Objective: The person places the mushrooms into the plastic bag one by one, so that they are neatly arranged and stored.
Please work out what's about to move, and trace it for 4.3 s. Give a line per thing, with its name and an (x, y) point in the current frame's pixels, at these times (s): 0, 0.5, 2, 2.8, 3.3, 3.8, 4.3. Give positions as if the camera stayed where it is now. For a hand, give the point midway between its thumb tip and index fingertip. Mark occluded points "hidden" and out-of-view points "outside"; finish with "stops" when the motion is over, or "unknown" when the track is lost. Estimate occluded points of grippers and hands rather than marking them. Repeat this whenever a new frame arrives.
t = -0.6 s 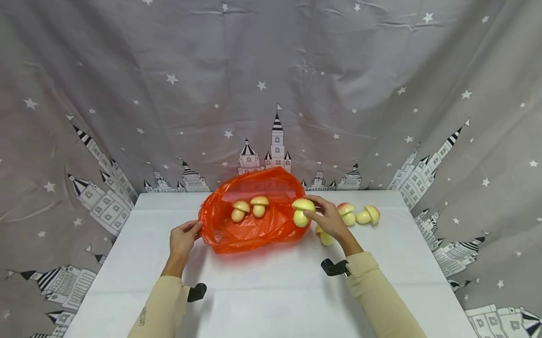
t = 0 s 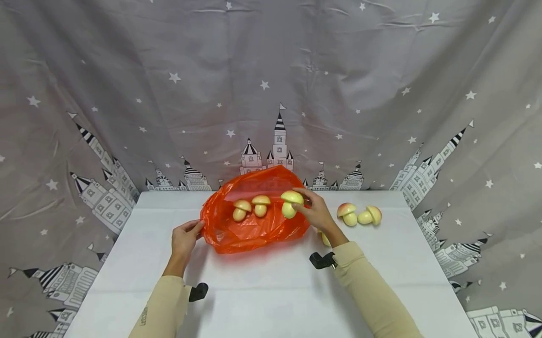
yellow toy mushroom: (290, 203) (280, 199) (278, 201) stops
right hand: (282, 197) (271, 193) (269, 194) (269, 198) (268, 198) (262, 193) (259, 192)

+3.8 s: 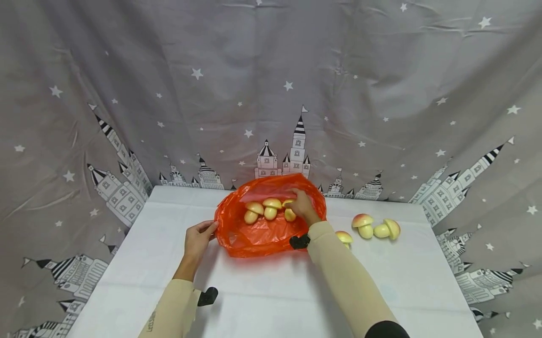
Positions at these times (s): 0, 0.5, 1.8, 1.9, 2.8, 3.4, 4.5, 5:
yellow toy mushroom: (344, 240) (344, 240) (344, 240) (344, 240) (343, 245) (345, 243) (344, 240) (346, 225)
right hand: (276, 197) (273, 196) (322, 211) (323, 214) (324, 235) (329, 233) (334, 231) (337, 218)

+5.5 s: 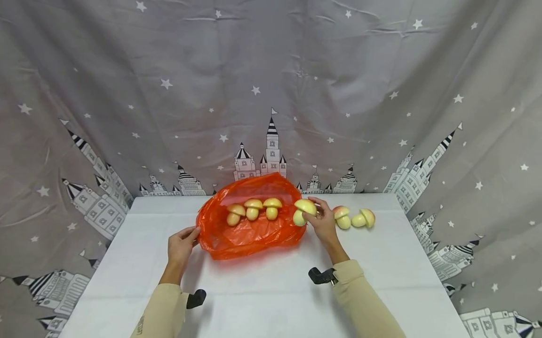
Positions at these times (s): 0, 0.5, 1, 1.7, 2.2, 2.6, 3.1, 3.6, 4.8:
yellow toy mushroom: (303, 211) (284, 212) (270, 209) (253, 213) (248, 218) (244, 221) (240, 227) (237, 232) (233, 235)
right hand: (295, 204) (276, 204) (262, 202) (245, 206) (239, 210) (235, 214) (232, 220) (227, 226) (222, 227)

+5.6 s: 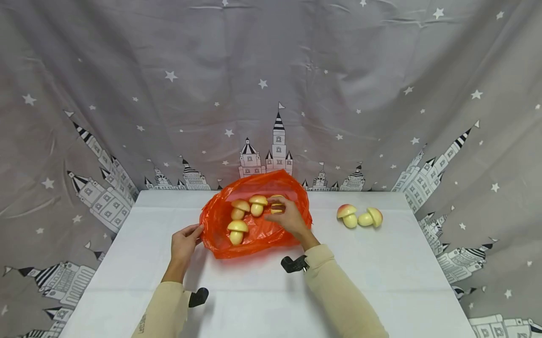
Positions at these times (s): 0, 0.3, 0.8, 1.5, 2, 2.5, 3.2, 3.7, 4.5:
yellow toy mushroom with red-tinged cap: (348, 215) (348, 215) (348, 215) (348, 215) (348, 215) (348, 215) (345, 218) (342, 222) (340, 224)
right hand: (255, 208) (270, 201) (296, 193) (319, 196) (328, 198) (332, 201) (329, 211) (328, 214) (327, 215)

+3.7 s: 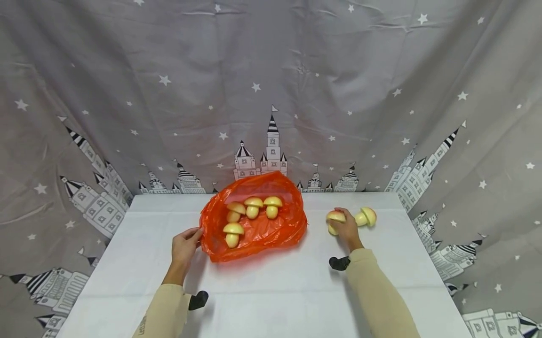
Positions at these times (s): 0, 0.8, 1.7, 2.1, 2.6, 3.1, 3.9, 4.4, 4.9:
yellow toy mushroom with red-tinged cap: (335, 222) (333, 224) (329, 225) (328, 224) (327, 223) (324, 221) (317, 222) (307, 221) (292, 220)
right hand: (322, 215) (322, 216) (319, 217) (316, 215) (313, 212) (312, 211) (307, 212) (297, 209) (285, 209)

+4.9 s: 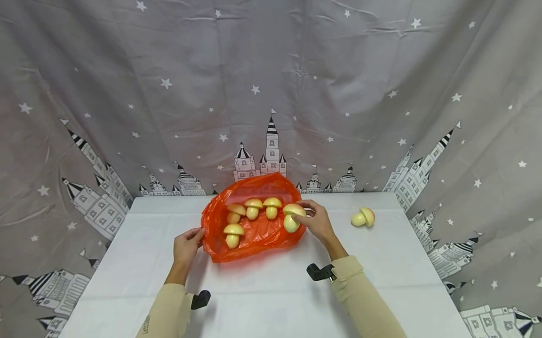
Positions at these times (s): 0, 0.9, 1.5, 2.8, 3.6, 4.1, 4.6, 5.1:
yellow toy mushroom with red-tinged cap: (293, 217) (271, 218) (262, 219) (252, 230) stops
right hand: (284, 209) (262, 211) (252, 213) (242, 225) (240, 223) (249, 214) (265, 209) (289, 204)

